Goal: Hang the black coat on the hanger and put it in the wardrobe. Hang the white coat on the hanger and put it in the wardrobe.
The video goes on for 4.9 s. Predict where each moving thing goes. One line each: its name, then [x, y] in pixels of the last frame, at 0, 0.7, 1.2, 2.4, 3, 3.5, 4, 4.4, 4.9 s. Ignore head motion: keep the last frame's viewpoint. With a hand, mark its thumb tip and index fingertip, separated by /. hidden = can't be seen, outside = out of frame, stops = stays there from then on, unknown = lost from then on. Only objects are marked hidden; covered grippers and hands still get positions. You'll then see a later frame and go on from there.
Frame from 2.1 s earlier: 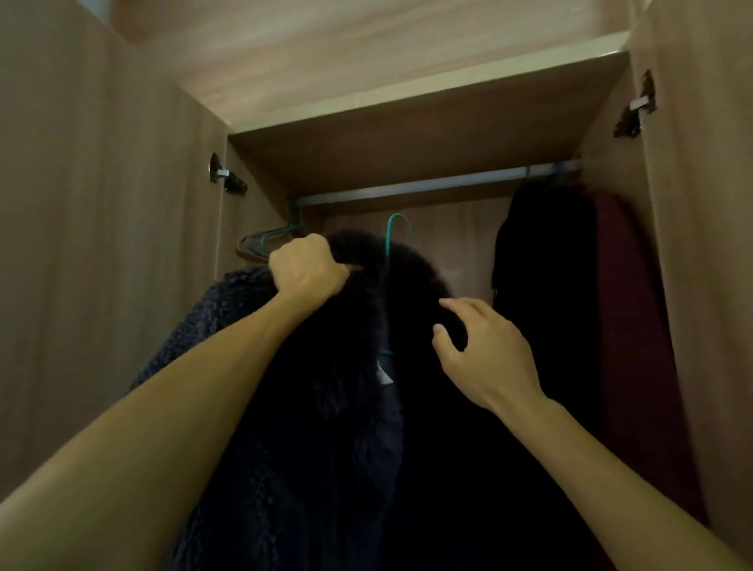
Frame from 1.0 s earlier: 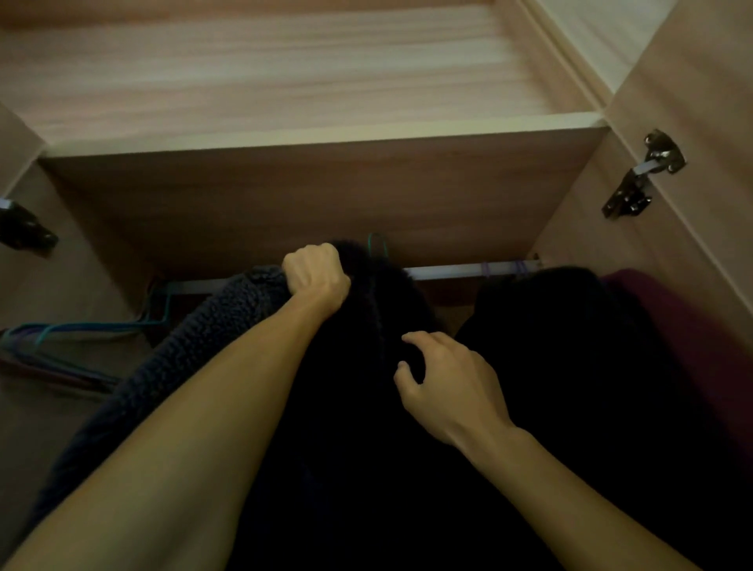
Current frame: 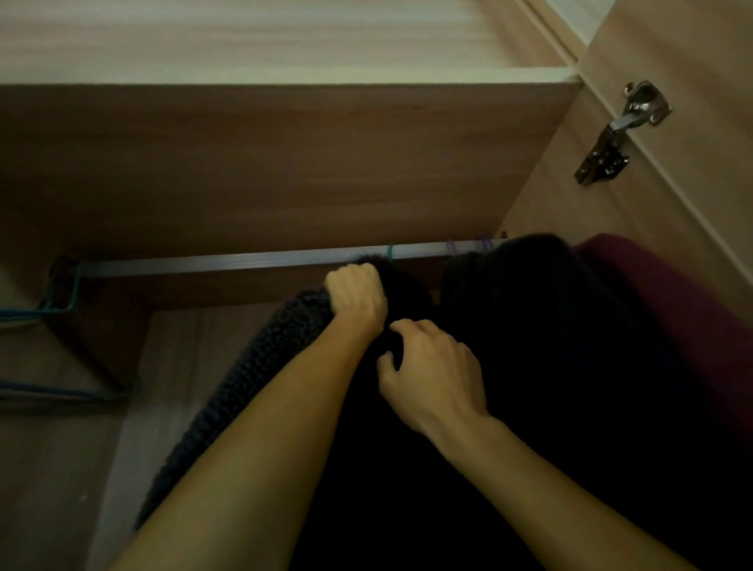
black fur-collared coat: [359, 453] outside hidden hidden hidden hidden hidden hidden hidden
teal hanger: [389, 253] [349, 234] [382, 103] hidden hidden hidden hidden hidden hidden
left hand: [375, 288]/[367, 299] [369, 286]/[361, 258] [276, 527]/[282, 417] unknown
right hand: [382, 343]/[389, 317] [371, 348]/[384, 319] outside/[450, 470] unknown

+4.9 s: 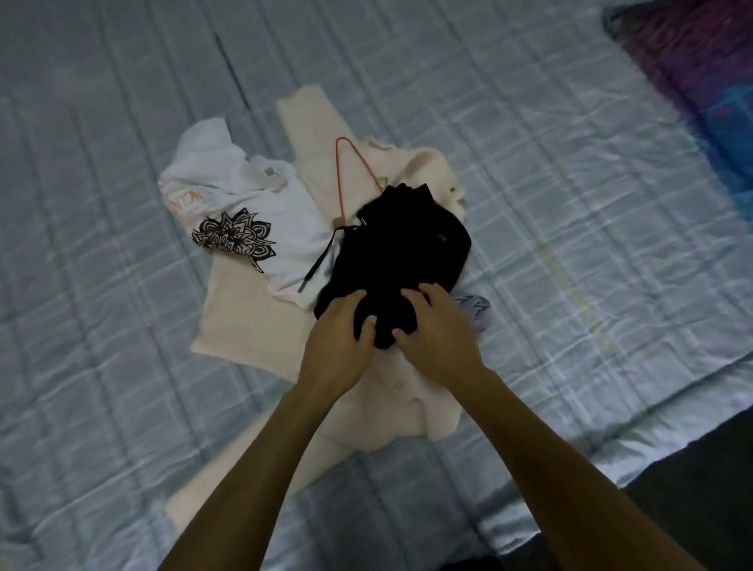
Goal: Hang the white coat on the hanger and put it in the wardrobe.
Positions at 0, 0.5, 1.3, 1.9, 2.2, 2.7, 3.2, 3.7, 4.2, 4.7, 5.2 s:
white coat: [324, 330] [324, 330] [324, 330] [324, 330] [324, 330] [324, 330] [366, 291] [354, 282] [264, 266] outside outside
red wire hanger: [355, 182] [355, 182] [355, 182] [355, 182] [373, 217] [432, 200] [449, 211] [441, 200] [368, 307] [132, 392] outside
black trousers: [398, 259] [404, 255] [504, 278] [493, 307] stops
lavender garment: [471, 312] [471, 312] [421, 320] [411, 318] stops
left hand: [370, 314]/[362, 288] [351, 301]/[348, 281] [388, 295]/[386, 280] [378, 220]/[376, 201] [363, 203]/[359, 182] [368, 157]/[370, 145] [414, 174]/[415, 151] [353, 89]/[358, 94] outside unknown
right hand: [395, 329]/[407, 291] [406, 295]/[403, 284] [457, 295]/[455, 270] [399, 233]/[409, 238] [386, 213]/[393, 221] [451, 188]/[445, 200] [472, 214]/[464, 215] [477, 189]/[464, 195] [393, 256]/[385, 263] unknown

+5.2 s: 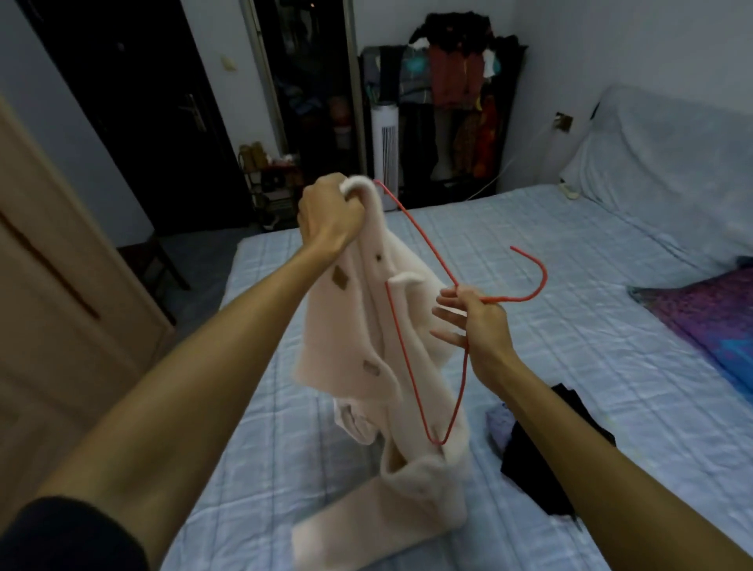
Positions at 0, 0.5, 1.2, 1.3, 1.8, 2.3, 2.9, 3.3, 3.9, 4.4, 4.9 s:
white coat: [382, 353] [368, 324] [381, 359] [387, 374] [421, 408] [391, 403] [379, 371] [393, 382] [394, 362] [400, 373] [413, 351]
red wire hanger: [435, 306] [400, 271] [435, 260] [437, 260] [476, 251] [475, 260] [457, 350] [445, 340] [446, 336] [456, 338] [478, 302]
left hand: [348, 195]/[354, 196] [348, 124]/[359, 125] [316, 237]/[316, 234] [351, 286]/[355, 247] [431, 313]/[440, 318] [391, 265]/[384, 288] [351, 206]/[349, 233] [409, 236]/[391, 260] [385, 218]/[377, 244] [424, 258]/[396, 275] [457, 275]/[447, 216]
right hand: [457, 286]/[441, 293] [438, 243]/[397, 244] [477, 227]/[435, 260] [476, 228]/[442, 266] [498, 228]/[485, 276] [501, 233]/[488, 221] [456, 312]/[441, 319] [449, 299]/[439, 304] [459, 315]/[454, 307] [472, 291]/[459, 290] [476, 253]/[459, 273]

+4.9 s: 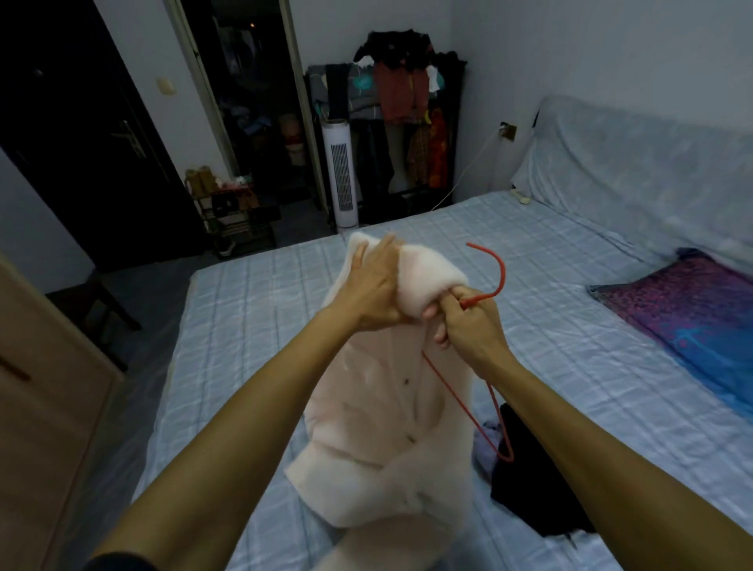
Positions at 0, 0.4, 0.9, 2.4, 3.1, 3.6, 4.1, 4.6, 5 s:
white coat: [388, 400] [396, 399] [363, 393] [398, 339] [413, 365] [442, 456] outside hidden outside
red wire hanger: [453, 347] [445, 308] [417, 279] [392, 234] [395, 221] [433, 301] outside hidden outside
left hand: [427, 314]/[410, 250] [404, 291]/[388, 277] [378, 283]/[349, 276] [337, 239]/[334, 248] [389, 254]/[362, 193] [387, 345]/[358, 267] unknown
right hand: [445, 290]/[429, 314] [466, 305]/[472, 282] [426, 386]/[447, 375] [459, 227]/[456, 250] [441, 186]/[445, 127] [506, 271]/[524, 204] unknown

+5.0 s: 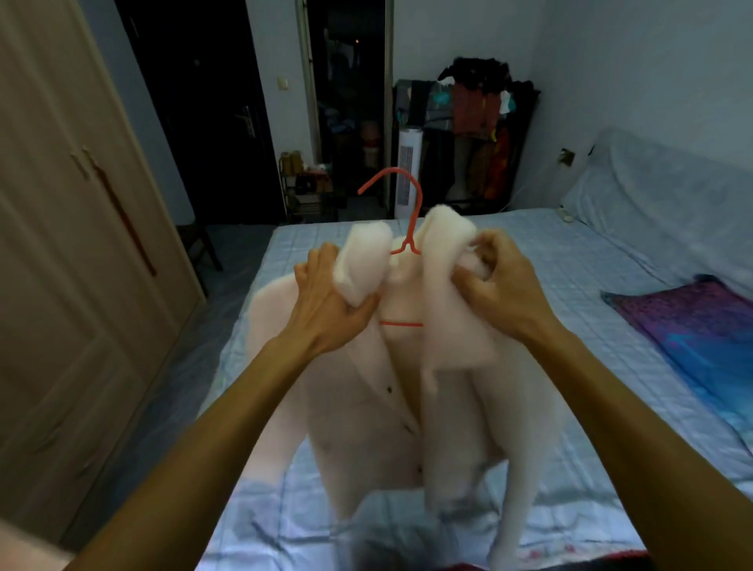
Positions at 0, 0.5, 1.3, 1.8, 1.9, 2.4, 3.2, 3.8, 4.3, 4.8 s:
white coat: [406, 377] [364, 295] [139, 377] outside outside hidden hidden hidden hidden hidden
red wire hanger: [406, 277] [362, 202] [18, 206] hidden hidden hidden hidden hidden hidden hidden
left hand: [380, 292]/[344, 249] [288, 191]/[289, 163] outside unknown
right hand: [453, 267]/[463, 242] [406, 191]/[408, 180] [116, 184]/[152, 199] unknown

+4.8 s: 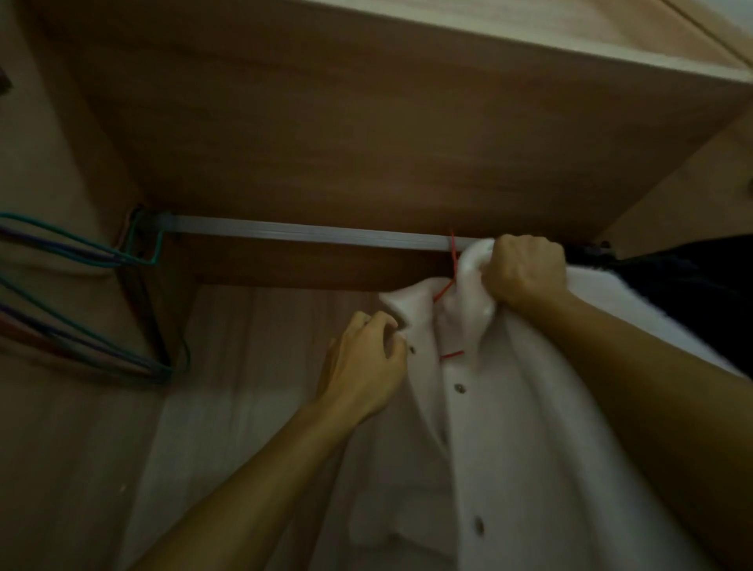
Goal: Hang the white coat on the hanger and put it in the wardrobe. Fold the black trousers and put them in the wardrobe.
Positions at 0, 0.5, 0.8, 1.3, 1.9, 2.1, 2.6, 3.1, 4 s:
white coat: [500, 430] [513, 493] outside outside outside outside outside outside hidden
red wire hanger: [453, 300] [440, 296] [436, 263] hidden hidden hidden hidden hidden hidden
left hand: [401, 330]/[400, 325] [373, 395]/[373, 383] [325, 463]/[329, 452] outside unknown
right hand: [493, 255]/[504, 255] [490, 273]/[501, 257] [416, 352]/[416, 313] outside unknown

